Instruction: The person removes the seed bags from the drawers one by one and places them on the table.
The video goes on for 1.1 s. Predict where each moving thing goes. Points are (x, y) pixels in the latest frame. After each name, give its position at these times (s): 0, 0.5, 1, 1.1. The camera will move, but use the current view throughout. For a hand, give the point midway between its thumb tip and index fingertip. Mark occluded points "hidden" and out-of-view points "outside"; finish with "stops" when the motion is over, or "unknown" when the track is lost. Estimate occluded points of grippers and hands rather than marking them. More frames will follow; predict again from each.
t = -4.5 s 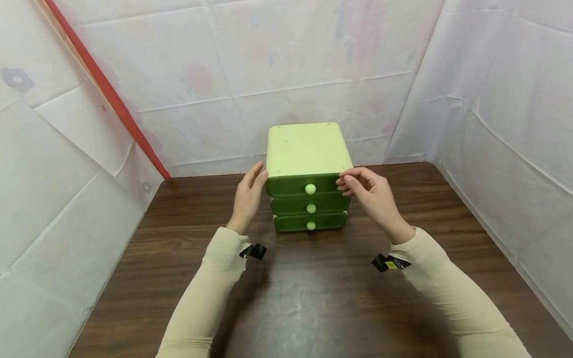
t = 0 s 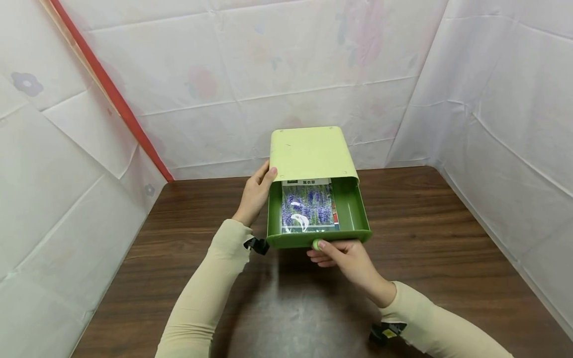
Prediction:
right hand: (307, 246) (311, 262) (332, 241) (332, 228)

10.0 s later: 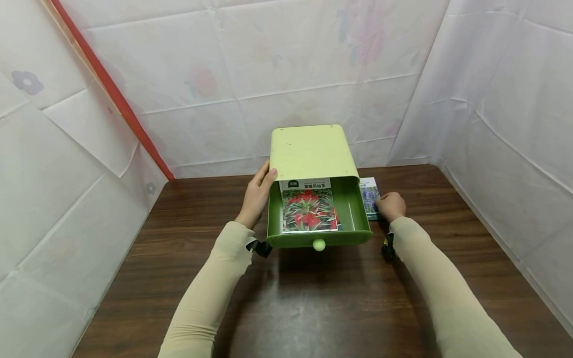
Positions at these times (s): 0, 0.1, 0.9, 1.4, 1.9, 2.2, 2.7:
right hand: (372, 207) (372, 207) (374, 198) (384, 173) (369, 157) (344, 170) (314, 202)

